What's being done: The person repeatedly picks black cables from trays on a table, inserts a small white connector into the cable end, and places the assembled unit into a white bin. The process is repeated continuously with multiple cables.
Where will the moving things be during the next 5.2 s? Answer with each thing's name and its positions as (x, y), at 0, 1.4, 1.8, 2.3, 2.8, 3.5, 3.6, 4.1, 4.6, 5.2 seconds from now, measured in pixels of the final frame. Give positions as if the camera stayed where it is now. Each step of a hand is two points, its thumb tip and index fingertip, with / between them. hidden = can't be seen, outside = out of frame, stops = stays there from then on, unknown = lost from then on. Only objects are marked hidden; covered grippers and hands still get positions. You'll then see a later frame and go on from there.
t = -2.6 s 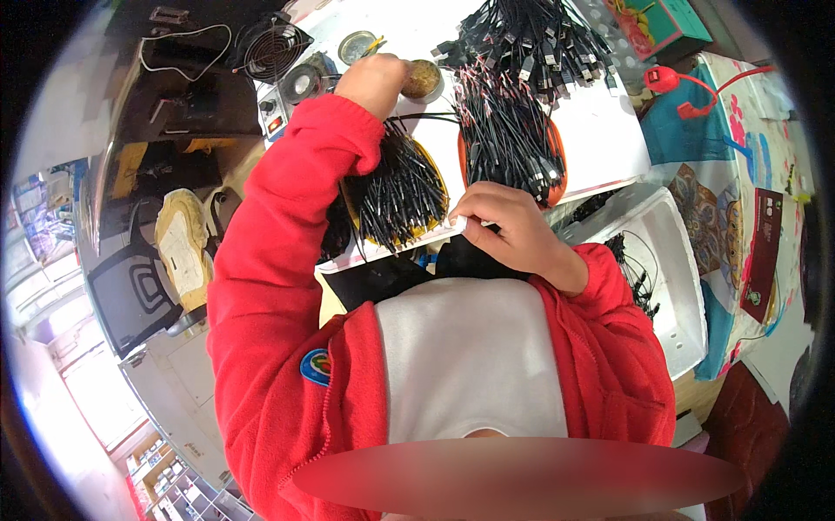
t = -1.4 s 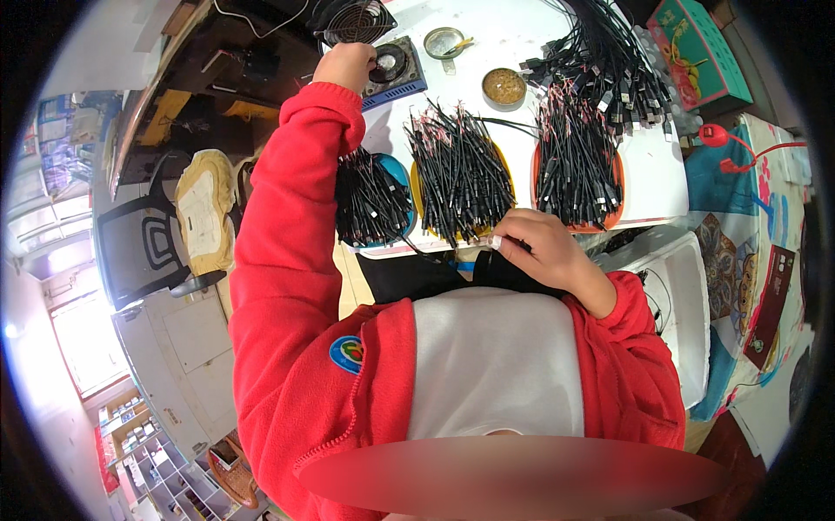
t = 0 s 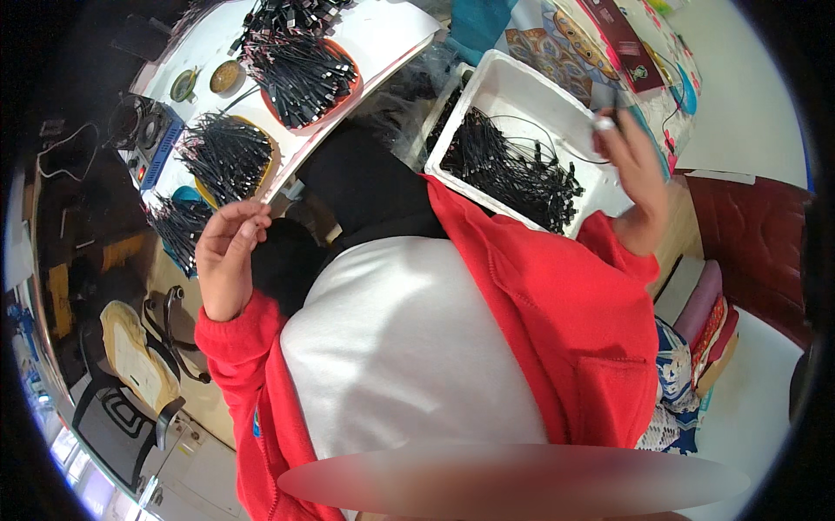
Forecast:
black multi-head cable assembly: (574, 154) (524, 133) hidden hidden hidden hidden hidden hidden hidden hidden
short black cable: hidden hidden hidden (149, 214) (193, 244) (225, 243) (226, 244) (214, 218) (223, 237) (249, 205)
short black cable: hidden hidden hidden hidden (237, 105) (209, 208) (210, 210) (215, 207) (217, 223) (248, 200)
left hand: (250, 223)/(255, 206) (224, 228)/(224, 218) (187, 200)/(183, 213) (162, 217)/(164, 220) (173, 219)/(178, 207) (187, 212)/(194, 201) (190, 212)/(196, 199) (209, 215)/(218, 205) (210, 231)/(217, 225) (249, 214)/(250, 195)
right hand: (603, 128)/(595, 126) (472, 154)/(487, 133) (418, 142)/(437, 152) (240, 125)/(249, 115) (252, 126)/(262, 118) (234, 216)/(233, 203) (233, 219)/(233, 207) (208, 193)/(207, 186) (215, 206)/(210, 197) (238, 185)/(226, 187)

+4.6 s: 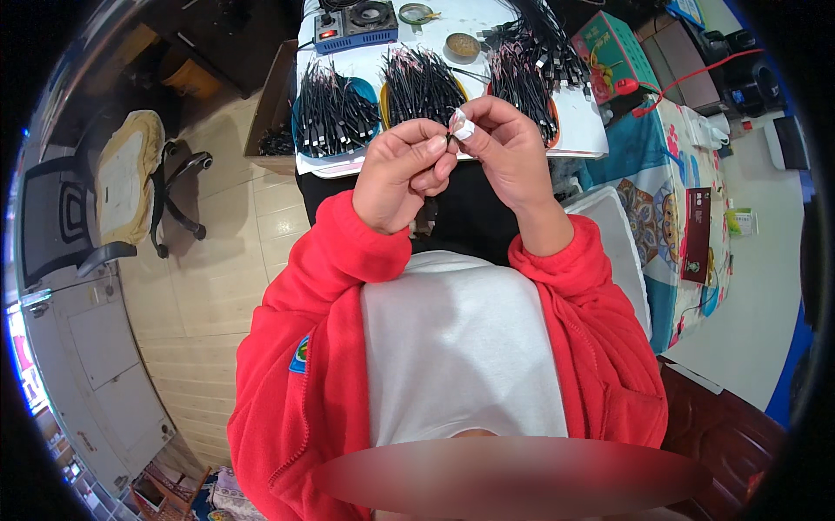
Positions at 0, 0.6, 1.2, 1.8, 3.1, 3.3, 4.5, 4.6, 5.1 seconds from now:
short black cable: (438, 154) (463, 154) (460, 127) (462, 122) (470, 153) (477, 143) (454, 121) (446, 119) (458, 139)
short black cable: (446, 141) (466, 150) (462, 123) (464, 125) (476, 146) (479, 141) (455, 119) (448, 117) (460, 147)
short black cable: hidden hidden (517, 86) (474, 99) (480, 143) (481, 139) (457, 119) (449, 117) (459, 142)
left hand: (437, 139)/(449, 142) (457, 159)/(467, 148) (455, 121)/(466, 122) (461, 89)/(472, 80) (470, 142)/(483, 142) (473, 143)/(487, 152) (450, 123)/(460, 132) (441, 119)/(454, 128) (452, 81)/(469, 92)
right hand: (462, 130)/(457, 119) (475, 134)/(454, 123) (522, 72)/(525, 66) (483, 115)/(493, 106) (495, 133)/(482, 125) (495, 129)/(488, 125) (558, 37)/(568, 41) (561, 33)/(566, 35) (563, 31)/(564, 30)

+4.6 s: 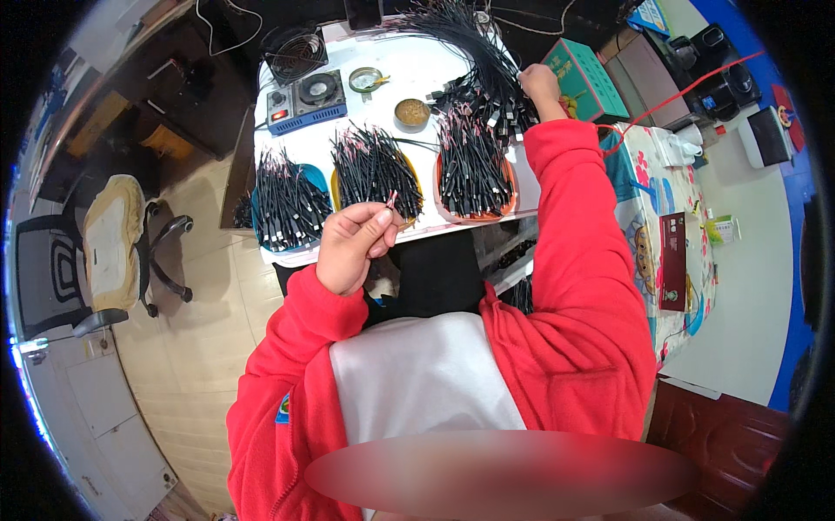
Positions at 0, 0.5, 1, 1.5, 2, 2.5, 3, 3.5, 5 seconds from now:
short black cable: (390, 211) (399, 237) (359, 264) (384, 316) (421, 285) (434, 298) (438, 310) (447, 323) (414, 332)
short black cable: (391, 208) (402, 243) (362, 266) (387, 321) (425, 283) (436, 296) (440, 309) (448, 322) (417, 332)
short black cable: (393, 208) (401, 239) (363, 266) (388, 323) (427, 283) (438, 296) (441, 309) (449, 323) (420, 332)
long black USB cable: (505, 65) (487, 77) (394, 295) (405, 291) (406, 340) (406, 352) (404, 359) (428, 363) (401, 367)
left hand: (385, 212)/(399, 219) (388, 178)/(406, 186) (351, 196)/(372, 201) (386, 273)/(404, 276) (423, 286)/(435, 292) (430, 298)/(444, 304) (434, 315)/(443, 321) (443, 335)/(453, 329) (435, 342)/(436, 339)
right hand: (518, 74)/(524, 75) (510, 88)/(512, 86) (418, 288)/(413, 272) (439, 245)/(436, 238) (467, 268)/(452, 255) (458, 293)/(447, 282) (456, 302)/(444, 286) (456, 316)/(442, 298) (458, 325)/(459, 330)

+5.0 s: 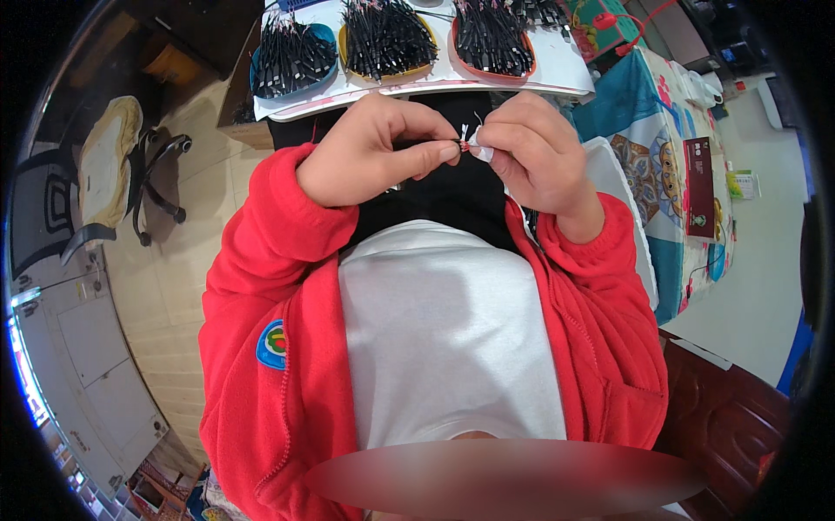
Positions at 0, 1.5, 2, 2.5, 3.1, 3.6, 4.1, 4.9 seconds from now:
short black cable: (424, 143) (430, 164) (410, 199) (439, 168) (420, 145) (405, 34) (379, 10) (334, 72)
short black cable: (428, 143) (434, 164) (413, 201) (442, 168) (422, 148) (410, 32) (380, 12) (336, 75)
short black cable: (432, 143) (436, 165) (415, 202) (443, 168) (426, 149) (413, 32) (383, 14) (337, 77)
long black USB cable: (404, 195) (408, 212) (407, 218) (407, 211) (411, 159) (389, 68) (388, 25) (339, 91)
left hand: (451, 155)/(452, 160) (433, 173)/(447, 167) (419, 158)/(435, 146) (431, 165)/(442, 156) (436, 96)/(457, 99) (417, 24)/(428, 28) outside (417, 1)/(416, 1)
right hand: (481, 145)/(484, 133) (471, 168)/(466, 157) (468, 163)/(470, 142) (464, 161)/(452, 167) (473, 105)/(480, 87) (450, 39)/(453, 19) (478, 8)/outside (468, 40)/(463, 31)

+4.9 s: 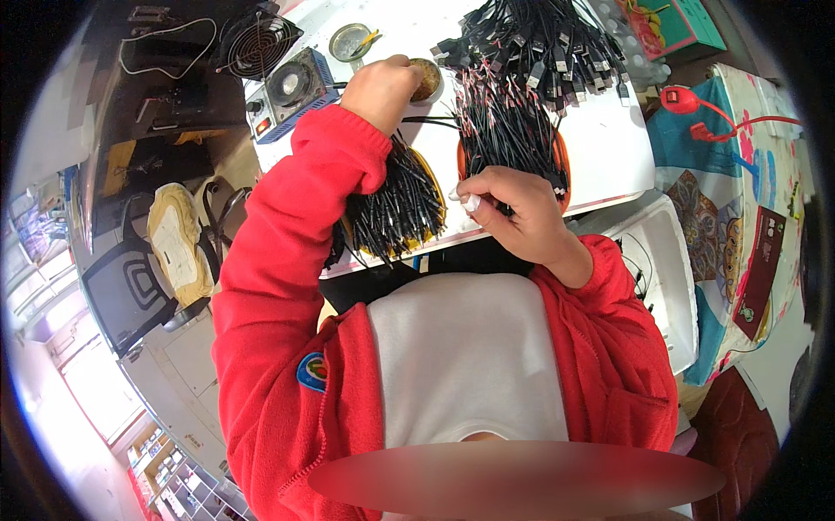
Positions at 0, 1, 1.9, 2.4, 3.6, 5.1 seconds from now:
long black USB cable: (359, 258) (359, 256) (365, 262) (447, 340) hidden hidden
short black cable: hidden hidden hidden hidden (299, 185) (347, 304)
left hand: (411, 84)/(411, 81) (274, 89)/(272, 81) (268, 93)/(260, 83) (452, 354)/(466, 295) (304, 187)/(299, 189) (323, 271)/(328, 261)
right hand: (473, 200)/(464, 191) (454, 225)/(442, 218) (454, 251)/(444, 242) (493, 344)/(480, 320) (561, 260)/(568, 255) (348, 276)/(348, 264)

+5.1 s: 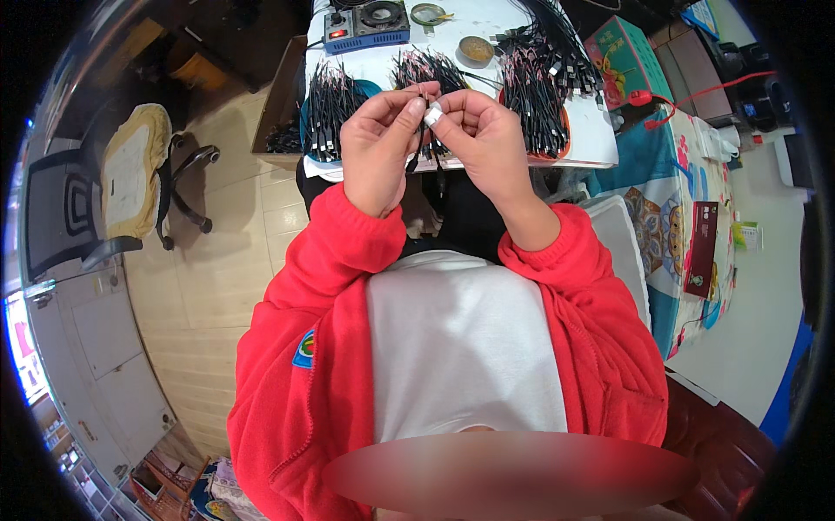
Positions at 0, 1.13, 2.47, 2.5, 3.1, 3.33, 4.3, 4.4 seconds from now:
short black cable: (416, 150) (450, 151) (471, 138) (470, 138) (462, 122) (457, 150) (475, 151) (479, 152)
short black cable: (433, 141) (455, 147) (474, 135) (474, 134) (466, 123) (460, 151) (478, 148) (482, 150)
short black cable: hidden hidden (544, 103) (545, 101) (494, 116) (467, 147) (480, 148) (484, 149)
left hand: (418, 102)/(427, 95) (444, 145)/(455, 144) (466, 133)/(473, 131) (466, 133)/(473, 131) (461, 93)/(472, 79) (470, 108)/(478, 91) (466, 144)/(482, 147) (471, 150)/(485, 155)
right hand: (433, 119)/(432, 113) (472, 133)/(462, 126) (549, 90)/(554, 87) (546, 86)/(551, 83) (508, 110)/(501, 98) (478, 139)/(472, 125) (503, 141)/(484, 124) (508, 146)/(488, 132)

